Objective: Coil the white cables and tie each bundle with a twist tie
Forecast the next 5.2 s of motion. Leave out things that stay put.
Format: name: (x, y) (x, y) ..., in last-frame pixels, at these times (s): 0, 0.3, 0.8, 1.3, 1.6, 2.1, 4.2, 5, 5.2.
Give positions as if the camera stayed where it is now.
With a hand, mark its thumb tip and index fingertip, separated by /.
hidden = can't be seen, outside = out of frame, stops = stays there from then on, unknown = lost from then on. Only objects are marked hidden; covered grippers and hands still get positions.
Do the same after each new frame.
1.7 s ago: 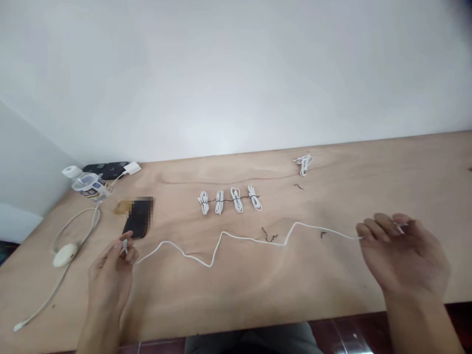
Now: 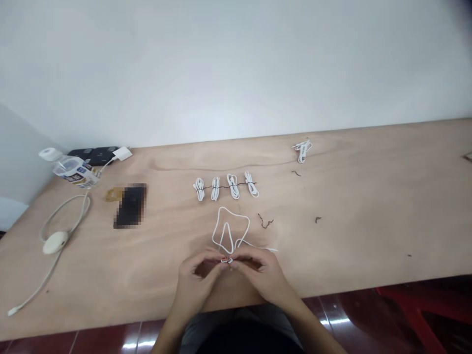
white cable: (232, 228) (232, 228) (231, 232) (239, 236) (236, 241) (232, 251) (231, 273) (258, 241) (247, 240)
left hand: (225, 263)/(226, 262) (226, 264)/(226, 264) (218, 261)/(223, 252) (220, 256)/(224, 252) (218, 259)/(222, 254) (212, 263)/(217, 257) (167, 235)/(164, 232) (182, 239)/(181, 235) (174, 238)/(173, 234)
right hand: (230, 263)/(226, 259) (231, 263)/(229, 262) (261, 259)/(254, 258) (265, 239)/(272, 225) (266, 238)/(259, 235) (258, 245)/(249, 240) (256, 278)/(258, 278) (255, 223)/(268, 230) (237, 245)/(243, 224)

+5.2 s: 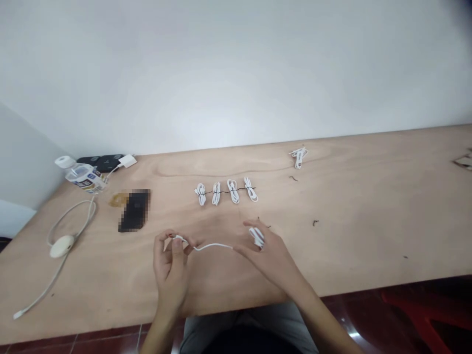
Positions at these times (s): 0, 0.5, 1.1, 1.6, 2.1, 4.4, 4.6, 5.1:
white cable: (247, 241) (256, 239) (246, 247) (248, 245) (246, 247) (229, 236) (230, 236) (222, 233)
black twist tie: (260, 220) (260, 220) (260, 220) (260, 220) (260, 220) (241, 240) (239, 239) (253, 214)
left hand: (178, 239)/(177, 235) (184, 239)/(185, 238) (232, 250)/(232, 250) (236, 253)/(237, 235) (242, 264)/(242, 236) (227, 242)/(237, 249) (229, 242)/(235, 260) (224, 239)/(230, 255)
right hand: (238, 246)/(244, 227) (254, 226)/(250, 226) (225, 249)/(237, 249) (242, 229)/(233, 236) (240, 232)/(228, 238) (248, 237)/(243, 247) (242, 237)/(235, 247) (261, 222)/(257, 229)

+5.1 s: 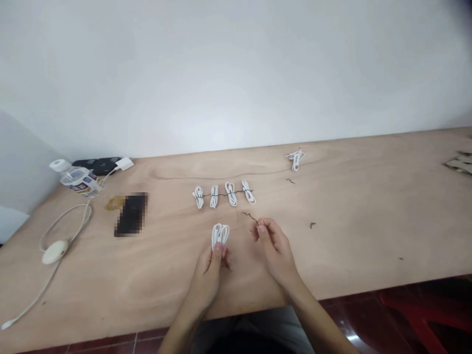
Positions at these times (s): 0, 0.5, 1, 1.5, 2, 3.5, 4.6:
white cable: (220, 237) (238, 254) (227, 236) (227, 238) (242, 258) (216, 240) (221, 242)
black twist tie: (251, 217) (227, 225) (219, 242) (219, 245) (232, 268) (224, 242) (230, 244)
left hand: (222, 242)/(228, 259) (238, 260)/(240, 278) (222, 243)/(234, 243) (220, 245)/(228, 264) (229, 258)/(235, 284) (216, 242)/(221, 240) (228, 251)/(229, 244)
right hand: (259, 226)/(255, 232) (238, 233)/(235, 240) (229, 245)/(222, 248) (228, 249)/(238, 247) (236, 275)/(228, 263) (230, 243)/(227, 244) (229, 246)/(228, 246)

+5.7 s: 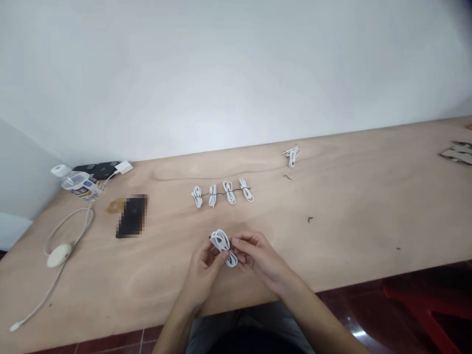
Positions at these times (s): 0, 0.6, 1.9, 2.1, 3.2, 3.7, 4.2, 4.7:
white cable: (223, 247) (222, 252) (229, 258) (229, 259) (220, 246) (219, 248) (198, 223) (186, 197)
black twist tie: (230, 250) (229, 253) (229, 241) (227, 240) (228, 249) (225, 250) (203, 224) (188, 199)
left hand: (230, 251)/(230, 244) (229, 254)/(229, 251) (218, 256)/(234, 249) (218, 256)/(234, 248) (226, 250)/(221, 243) (225, 252)/(221, 238) (205, 223)/(200, 214) (190, 197)/(184, 192)
right hand: (233, 240)/(230, 250) (231, 246)/(225, 239) (232, 239)/(230, 247) (231, 241)/(228, 247) (242, 237)/(232, 247) (227, 251)/(228, 254) (220, 233)/(210, 227) (223, 218)/(217, 214)

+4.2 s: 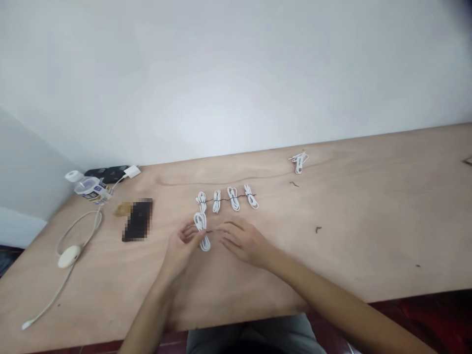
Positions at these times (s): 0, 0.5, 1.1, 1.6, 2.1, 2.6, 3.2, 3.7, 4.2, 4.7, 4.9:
white cable: (202, 231) (189, 204) stops
white cable: (201, 202) (201, 202) (205, 199) (213, 198) (228, 214) (229, 220) (228, 216) (230, 211) (243, 239) (235, 239) (231, 233)
black twist tie: (207, 232) (192, 205) hidden hidden (193, 205) stops
black twist tie: (205, 202) (205, 202) (209, 200) (217, 201) (234, 215) (236, 219) (236, 218) (238, 213) (245, 222) (253, 233) (250, 231)
left hand: (209, 230)/(204, 220) (195, 202)/(189, 197) (206, 201)/(200, 189) (218, 202)/(215, 199) (233, 216)/(233, 212) (234, 220)/(236, 216) (234, 216)/(231, 217) (233, 218)/(225, 205) (242, 248)/(229, 233) (232, 249)/(238, 238) (228, 243)/(234, 231)
right hand: (223, 241)/(214, 235) (227, 225)/(222, 221) (230, 219)/(224, 217) (236, 209)/(232, 207) (240, 211)/(237, 214) (240, 215)/(241, 219) (241, 222)/(240, 222) (241, 215)/(245, 215) (241, 229)/(242, 228) (257, 222)/(257, 221) (255, 218)/(254, 219)

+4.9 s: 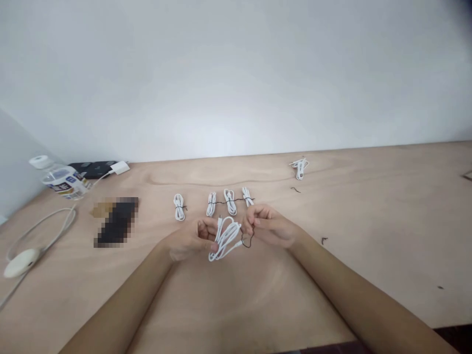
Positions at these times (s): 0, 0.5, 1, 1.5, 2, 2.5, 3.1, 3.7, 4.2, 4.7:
white cable: (225, 239) (226, 225) (229, 226) (226, 263) (236, 277) (240, 262) (229, 273) (227, 276) (229, 277) (233, 275)
black twist tie: (248, 238) (242, 234) (237, 230) (233, 227) stops
left hand: (221, 251)/(228, 238) (225, 235)/(229, 223) (229, 235)/(234, 222) (200, 255)/(202, 244) (135, 263)/(140, 248) unknown
right hand: (255, 222)/(253, 223) (244, 227)/(238, 229) (235, 223)/(230, 232) (262, 252)/(254, 248) (337, 234)/(336, 235) (332, 278)/(333, 271) (252, 308)/(253, 300) (249, 311)/(249, 303) (263, 284)/(260, 276) (245, 287)/(245, 283)

